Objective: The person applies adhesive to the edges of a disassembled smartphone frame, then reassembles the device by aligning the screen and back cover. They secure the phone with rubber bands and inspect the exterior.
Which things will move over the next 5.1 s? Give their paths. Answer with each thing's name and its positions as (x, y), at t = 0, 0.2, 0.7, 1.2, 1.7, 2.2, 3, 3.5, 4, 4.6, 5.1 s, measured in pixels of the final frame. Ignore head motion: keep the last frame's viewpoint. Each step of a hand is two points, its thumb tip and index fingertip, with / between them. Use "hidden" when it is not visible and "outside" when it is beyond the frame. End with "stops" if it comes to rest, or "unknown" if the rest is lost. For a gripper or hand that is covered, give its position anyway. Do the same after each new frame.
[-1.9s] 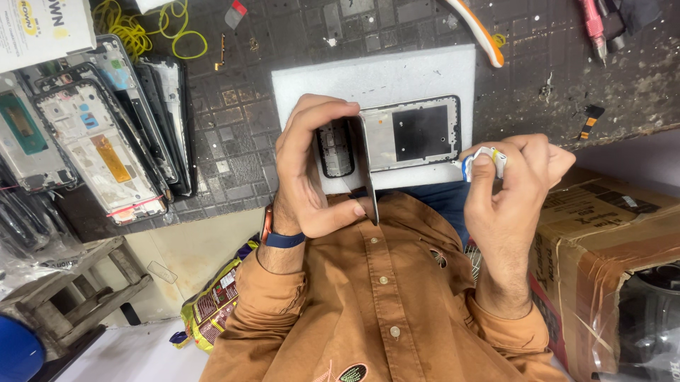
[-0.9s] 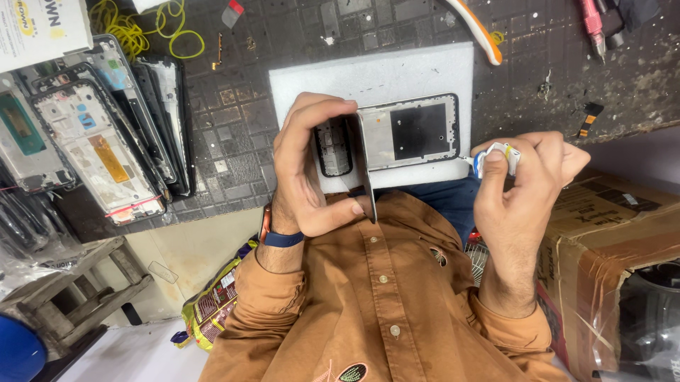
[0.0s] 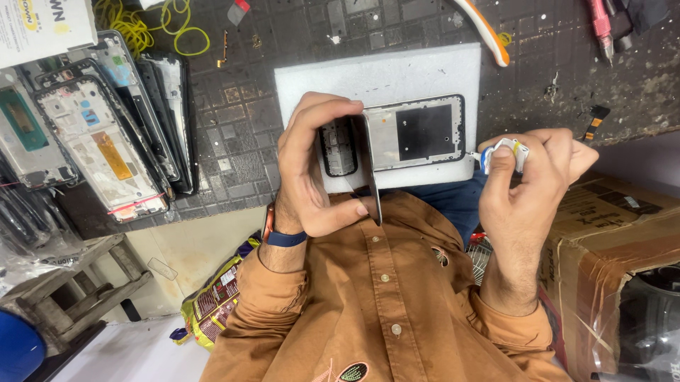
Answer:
small white and blue glue tube: (501, 155) (500, 155) (498, 174) (490, 193) (444, 202) (379, 142) (362, 126) (366, 126) (372, 126) stops
black phone screen panel: (369, 167) (369, 167) (370, 168) (372, 164) (373, 163) (358, 173) (351, 181) (354, 182) stops
silver phone frame with black battery: (392, 135) (392, 135) (392, 135) (392, 131) (391, 126) (389, 109) stops
white foam pad: (379, 117) (379, 117) (379, 117) (379, 113) (377, 112) (378, 98) stops
left hand: (368, 203)/(352, 112) (367, 203)/(353, 112) (369, 202)/(353, 113) (377, 197)/(350, 107) (382, 195)/(347, 110) (373, 197)/(342, 115) (370, 203)/(339, 121) (373, 205)/(339, 122) (373, 206)/(340, 125) stops
right hand: (499, 151)/(485, 159) (498, 151)/(484, 159) (496, 164)/(481, 168) (487, 183)/(470, 181) (452, 195)/(440, 188) (388, 140)/(375, 129) (380, 130)/(360, 110) (382, 131)/(365, 107) (390, 136)/(370, 110) (389, 131)/(378, 110) (385, 128)/(379, 110)

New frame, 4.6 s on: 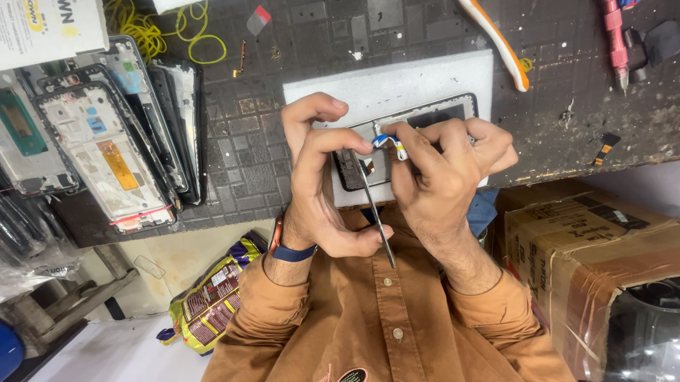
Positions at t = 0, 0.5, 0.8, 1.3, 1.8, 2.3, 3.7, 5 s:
small white and blue glue tube: (389, 143) (391, 142) (395, 142) (402, 140) (405, 139) (409, 139) (514, 186) (513, 166)
black phone screen panel: (372, 205) (373, 204) (373, 204) (373, 204) (374, 204) (375, 204) (380, 194) (411, 136)
silver phone frame with black battery: (404, 123) (404, 123) (404, 123) (404, 123) (404, 123) (404, 123) (406, 135) (440, 100)
white foam pad: (389, 112) (389, 112) (389, 112) (389, 112) (389, 112) (389, 112) (391, 126) (384, 130)
left hand: (387, 227)/(362, 148) (386, 227)/(360, 149) (385, 226)/(361, 148) (387, 226)/(361, 149) (386, 225)/(362, 149) (388, 225)/(363, 151) (395, 218)/(370, 148) (435, 181)/(400, 113)
right hand: (402, 147)/(393, 128) (399, 145)/(395, 127) (402, 141)/(402, 127) (409, 143)/(407, 129) (410, 141)/(411, 128) (411, 138)/(413, 127) (522, 182)/(525, 161) (516, 158)/(511, 148)

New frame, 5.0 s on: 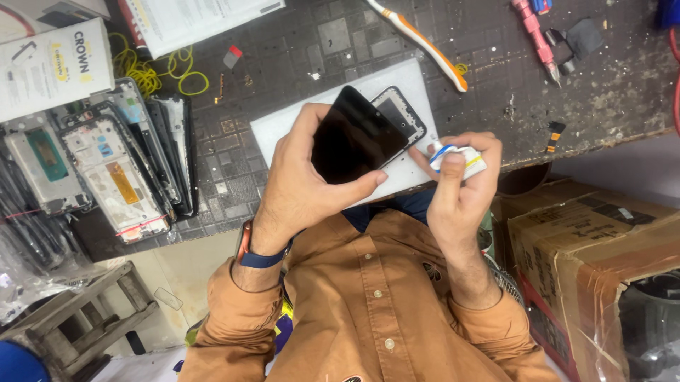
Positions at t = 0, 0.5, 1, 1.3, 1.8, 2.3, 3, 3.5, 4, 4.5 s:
small white and blue glue tube: (457, 159) (467, 158) (467, 150) (463, 151) (461, 152) (462, 150) (415, 210) (375, 215) (366, 204) (363, 198)
black phone screen panel: (356, 138) (383, 141) (366, 126) (362, 117) (356, 125) (368, 126) (363, 126) (359, 118) (354, 109) (353, 105)
silver phone frame with black battery: (397, 116) (378, 101) (388, 85) (381, 193) (388, 130) (388, 125) stops
left hand: (381, 174)/(345, 121) (382, 167)/(361, 116) (387, 150)/(338, 105) (396, 134)/(335, 113) (372, 101)/(332, 111) (351, 99)/(332, 88) (345, 101)/(324, 92) (338, 90)/(324, 99) (332, 84)/(321, 91) (331, 81)/(320, 90)
right hand: (455, 150)/(454, 145) (465, 151)/(465, 141) (468, 144)/(466, 134) (463, 144)/(461, 135) (460, 144)/(460, 135) (458, 142)/(456, 134) (410, 203)/(402, 204) (374, 209)/(366, 208) (365, 197)/(359, 197) (366, 192)/(357, 191)

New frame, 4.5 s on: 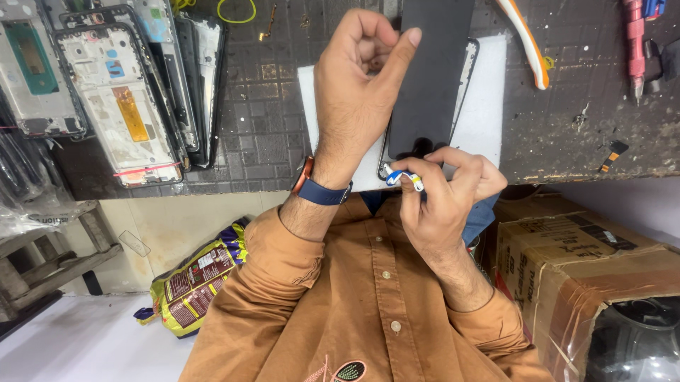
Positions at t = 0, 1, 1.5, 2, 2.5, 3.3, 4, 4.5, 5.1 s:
small white and blue glue tube: (404, 177) (404, 178) (405, 180) (405, 182) (406, 184) (411, 187) (419, 188) (426, 188) (432, 189)
right hand: (407, 172)/(400, 169) (406, 170)/(400, 169) (406, 172)/(401, 171) (406, 175)/(401, 173) (404, 175)/(401, 175) (409, 178)/(407, 178) (415, 177)/(413, 180) (419, 178)/(419, 180) (428, 178)/(426, 179)

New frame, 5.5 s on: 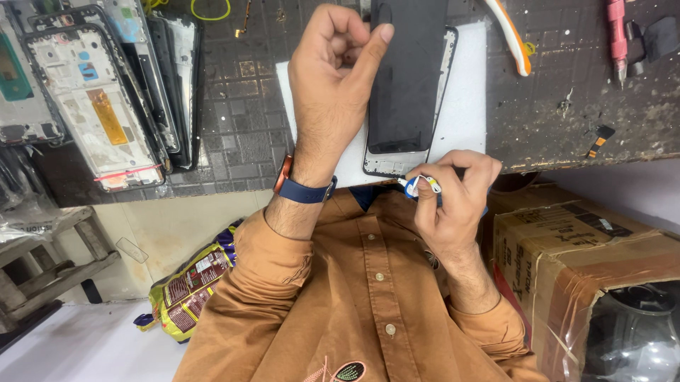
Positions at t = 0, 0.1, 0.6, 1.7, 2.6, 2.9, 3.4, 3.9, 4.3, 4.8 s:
small white and blue glue tube: (421, 184) (422, 184) (427, 186) (437, 188) (447, 187) (448, 187) (452, 183) (452, 180) (486, 159) (457, 170)
black phone screen panel: (406, 68) (406, 68) (408, 68) (407, 70) (406, 70) (406, 71) (406, 86) (412, 73) stops
left hand: (386, 31)/(367, 37) (386, 31)/(367, 37) (388, 31)/(369, 39) (386, 33)/(368, 39) (386, 34)/(368, 39) (384, 34)/(369, 40) (384, 36)/(368, 41) (387, 39)/(370, 47) (393, 40)/(376, 48) (394, 40)/(377, 48)
right hand: (417, 172)/(415, 176) (417, 172)/(416, 175) (423, 174)/(421, 176) (434, 177)/(431, 179) (445, 178)/(443, 178) (447, 177)/(444, 176) (450, 172)/(447, 173) (452, 168)/(448, 167) (480, 153)/(473, 145) (441, 168)/(441, 158)

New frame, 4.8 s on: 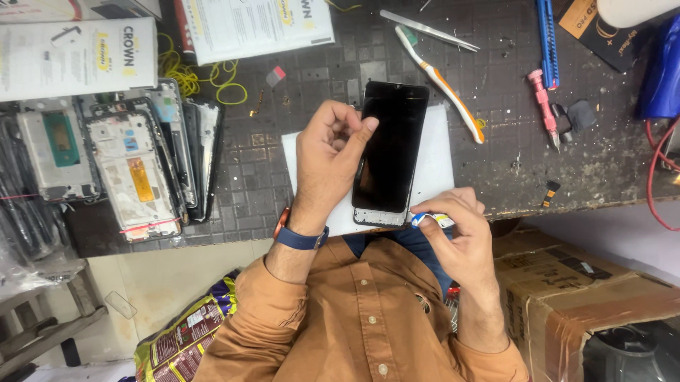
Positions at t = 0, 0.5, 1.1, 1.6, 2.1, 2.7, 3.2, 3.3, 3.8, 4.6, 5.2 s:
small white and blue glue tube: (430, 220) (431, 218) (429, 222) (428, 222) (429, 220) (430, 217) (430, 214) (428, 214) (431, 207) (478, 172) hidden
black phone screen panel: (389, 147) (389, 149) (387, 148) (387, 148) (387, 148) (388, 147) (389, 147) (389, 147) (388, 145) (392, 161) (394, 164)
left hand: (372, 122)/(359, 127) (373, 121)/(360, 127) (371, 121)/(359, 128) (372, 121)/(359, 128) (372, 122)/(358, 129) (373, 122)/(358, 129) (372, 122)/(359, 129) (372, 122)/(359, 129) (372, 121)/(358, 128) (377, 134)/(364, 120) (376, 135)/(370, 129)
right hand: (417, 218)/(416, 210) (421, 216)/(418, 212) (420, 220)/(414, 221) (418, 220)/(414, 221) (417, 215)/(415, 218) (419, 209)/(416, 213) (419, 206)/(416, 209) (419, 205)/(415, 207) (422, 198)/(419, 201) (463, 185)/(487, 156) (422, 134)/(444, 93)

